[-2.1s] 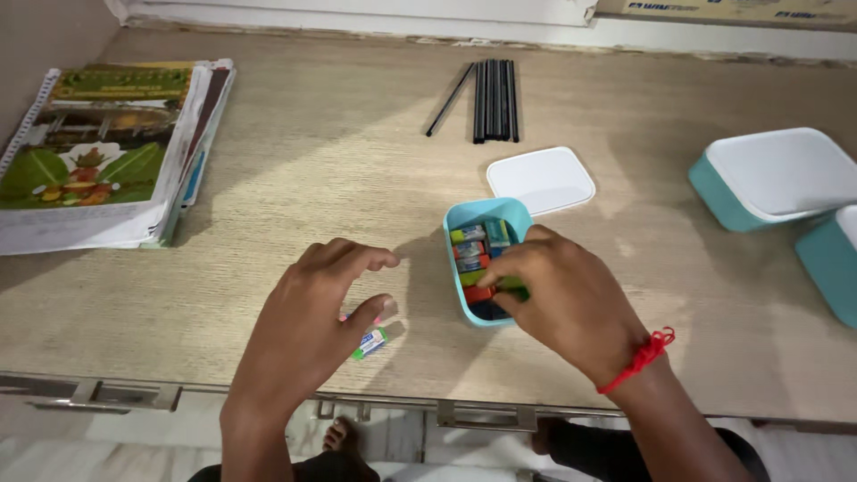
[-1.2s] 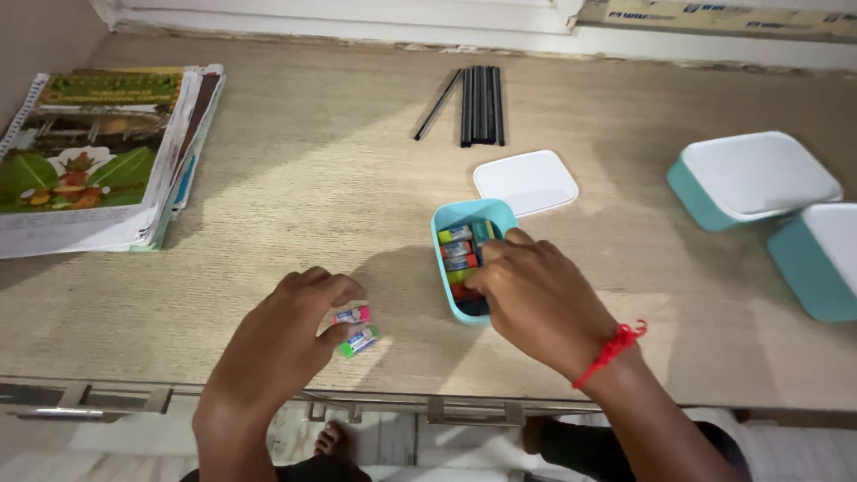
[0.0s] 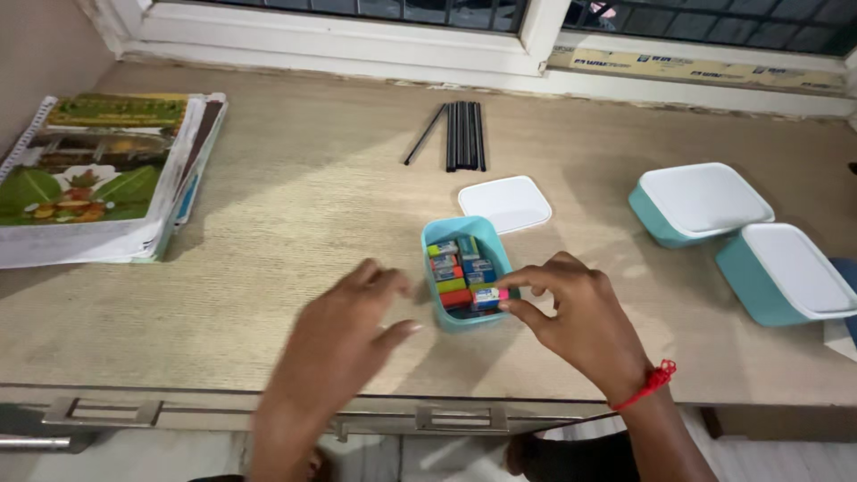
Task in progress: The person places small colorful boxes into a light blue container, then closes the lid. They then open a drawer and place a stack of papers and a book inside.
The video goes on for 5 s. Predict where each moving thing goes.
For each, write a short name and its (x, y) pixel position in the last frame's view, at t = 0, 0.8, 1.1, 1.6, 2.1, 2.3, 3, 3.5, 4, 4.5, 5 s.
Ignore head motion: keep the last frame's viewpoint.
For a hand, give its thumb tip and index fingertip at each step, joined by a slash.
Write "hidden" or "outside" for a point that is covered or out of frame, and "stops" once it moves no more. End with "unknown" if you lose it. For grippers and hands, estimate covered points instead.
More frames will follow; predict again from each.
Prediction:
white container lid: (505, 204) (505, 204) (505, 204) (505, 204) (505, 204) (505, 204) (505, 204) (505, 204) (505, 204) (505, 204) (517, 216)
green eraser in sleeve: hidden (366, 315) (367, 316) (408, 287) (474, 284) (471, 282) (452, 312) (453, 313) (453, 310) (453, 310) hidden
left hand: (420, 329)/(408, 294) (374, 333)/(365, 313) (377, 335)/(365, 316) (409, 304)/(413, 282) (464, 301)/(460, 279) (461, 302)/(457, 279) (434, 276)/(428, 256) (434, 279)/(431, 261) (435, 276)/(428, 263) (425, 277)/(418, 270) (442, 290)/(425, 295)
right hand: (507, 308)/(500, 278) (491, 299)/(493, 294) (494, 294)/(493, 298) (487, 296)/(479, 289) (491, 290)/(469, 260) (483, 305)/(467, 269) (465, 322)/(462, 307) (476, 315)/(472, 312) (497, 280)/(492, 265) (504, 278)/(509, 222) (505, 265)/(515, 232)

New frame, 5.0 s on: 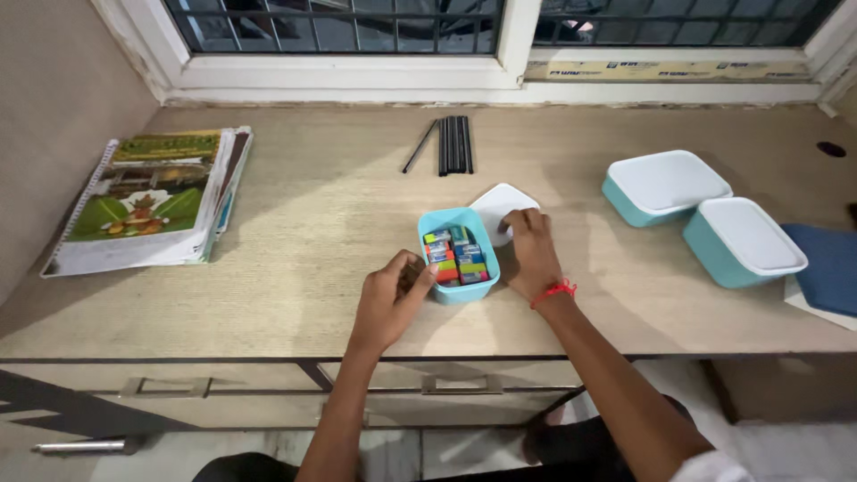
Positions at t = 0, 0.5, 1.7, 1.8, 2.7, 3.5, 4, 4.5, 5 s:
light blue container: (458, 256) (458, 256) (458, 256) (458, 256) (460, 276) (452, 274) (458, 272) (453, 280) (455, 267)
white container lid: (503, 210) (508, 206) (541, 228) (533, 236) (458, 250) (451, 248) (467, 248) (455, 262) (455, 249)
left hand: (435, 268)/(423, 275) (431, 268)/(422, 290) (434, 269)/(421, 274) (434, 269)/(420, 272) (434, 269)/(420, 240) (432, 264)/(432, 236) (462, 220)/(454, 206) (470, 212)/(466, 214) (431, 212)/(442, 212)
right hand: (495, 252)/(502, 223) (510, 235)/(503, 218) (588, 239)/(557, 221) (573, 240)/(552, 221) (472, 265)/(489, 226) (484, 266)/(476, 235) (458, 273)/(477, 231) (459, 286)/(465, 246) (435, 299)/(447, 250)

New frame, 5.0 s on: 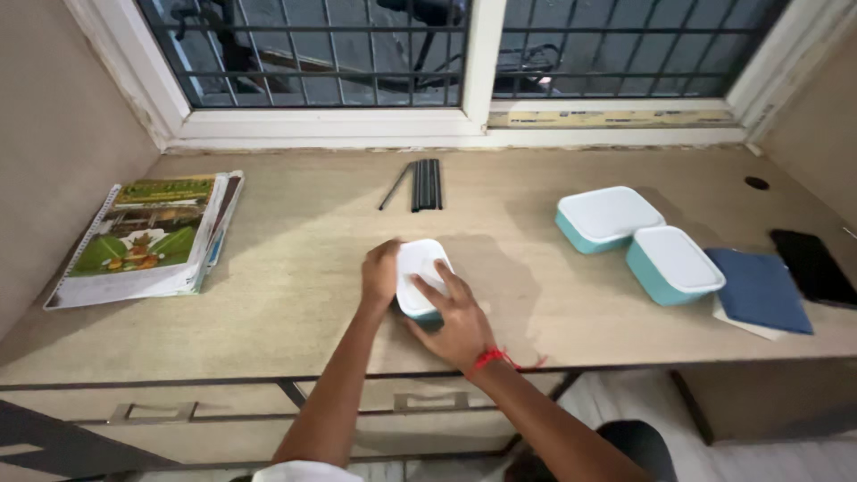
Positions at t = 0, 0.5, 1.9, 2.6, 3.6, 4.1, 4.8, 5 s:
light blue container: (423, 291) (501, 258) (509, 255) (508, 256) (511, 256) (514, 255) (525, 256) (525, 256)
white container lid: (423, 274) (502, 244) (511, 240) (510, 242) (511, 242) (515, 243) (527, 241) (527, 241)
left hand: (402, 242)/(412, 242) (417, 282)/(409, 263) (413, 290)/(404, 266) (409, 289)/(403, 266) (413, 300)/(400, 269) (416, 300)/(403, 271) (429, 369)/(411, 329) (417, 418)/(413, 367)
right hand: (403, 318)/(412, 274) (486, 283)/(498, 246) (492, 283)/(510, 243) (489, 288)/(507, 247) (496, 286)/(535, 233) (498, 287)/(522, 245) (480, 402)/(499, 358) (452, 464)/(454, 404)

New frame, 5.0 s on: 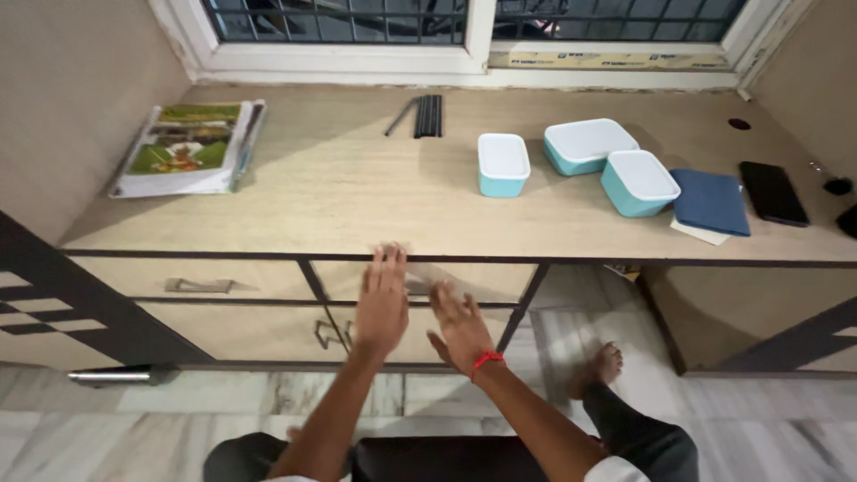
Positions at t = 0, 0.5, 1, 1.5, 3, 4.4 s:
white drawer with wooden front: (422, 283) (423, 297) (427, 336) (435, 373) stops
left hand: (401, 291)/(399, 248) (397, 278)/(402, 256) (399, 323)/(398, 292) (403, 377)/(389, 340) (343, 258)/(328, 236) (224, 254)/(208, 275)
right hand: (430, 334)/(434, 287) (409, 336)/(420, 310) (418, 407)/(422, 397) (461, 380)/(471, 341) (403, 329)/(410, 299) (189, 211)/(183, 170)

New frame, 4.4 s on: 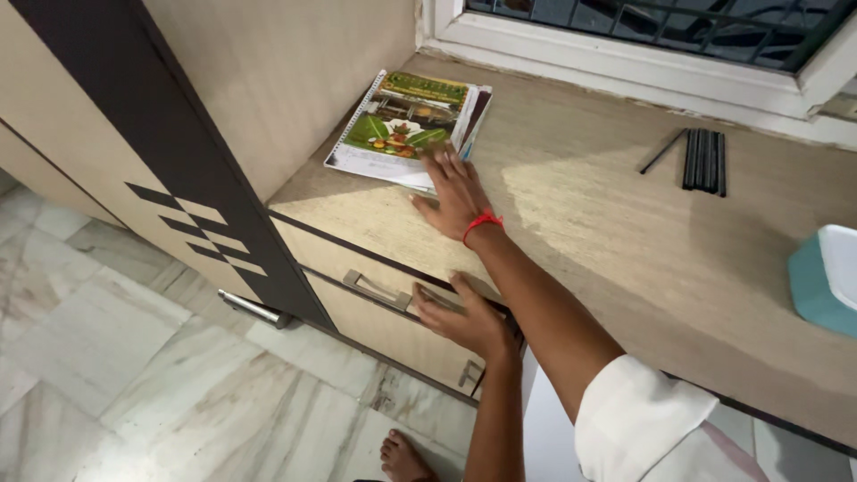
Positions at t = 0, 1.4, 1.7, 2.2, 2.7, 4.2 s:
green illustrated booklet: (406, 116) (519, 208) (593, 274) (667, 393) (596, 479) (584, 477)
spiral-bound document: (382, 166) (465, 200) (501, 222) stops
left hand: (450, 275)/(418, 284) (500, 301)/(458, 279) (543, 332)/(541, 322) (581, 411)/(591, 384) (589, 477)/(592, 451) (627, 414)/(623, 386)
right hand: (413, 197)/(423, 150) (561, 311)/(570, 269) (648, 399)/(654, 353) outside outside outside

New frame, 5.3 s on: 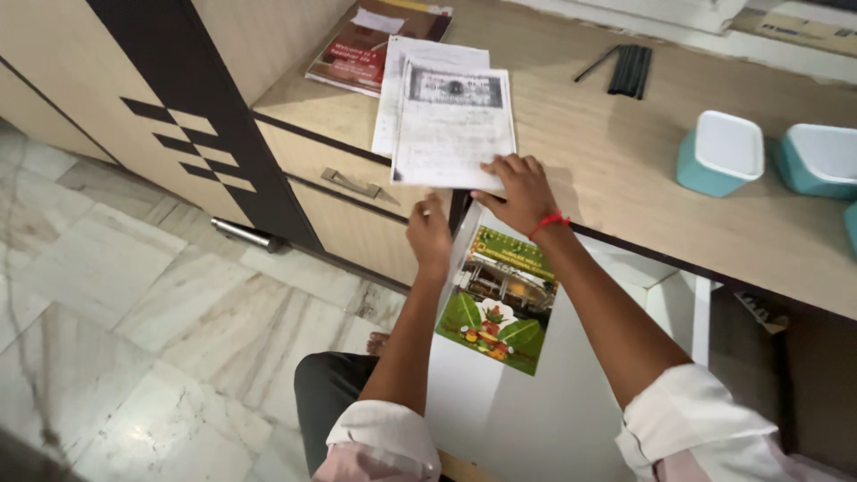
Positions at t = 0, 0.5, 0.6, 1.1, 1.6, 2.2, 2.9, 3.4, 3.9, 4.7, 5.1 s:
spiral-bound document: (454, 127) (535, 214) (568, 242) (544, 307) (530, 321) (518, 319) (512, 319) stops
white printed paper: (395, 91) (395, 91) (395, 91) (395, 91) (395, 91) (395, 91) (395, 91) (395, 91) (395, 91) (395, 91) (465, 91)
left hand: (431, 193)/(436, 204) (468, 214)/(463, 209) (501, 236)/(501, 229) (524, 290)/(527, 274) (522, 301)/(530, 274) (524, 293)/(491, 253) (516, 286)/(502, 251) (531, 230)/(526, 217) (504, 213)/(485, 184) (476, 202)/(424, 190) (478, 188)/(437, 174)
right hand: (474, 195)/(485, 165) (567, 291)/(550, 280) (567, 326)/(553, 318) (538, 391)/(523, 374) (527, 393)/(518, 391) (535, 379)/(523, 382) (515, 381)/(503, 332) (604, 293)/(597, 277) (599, 297)/(609, 275) (460, 185)/(479, 144) (460, 175)/(467, 143)

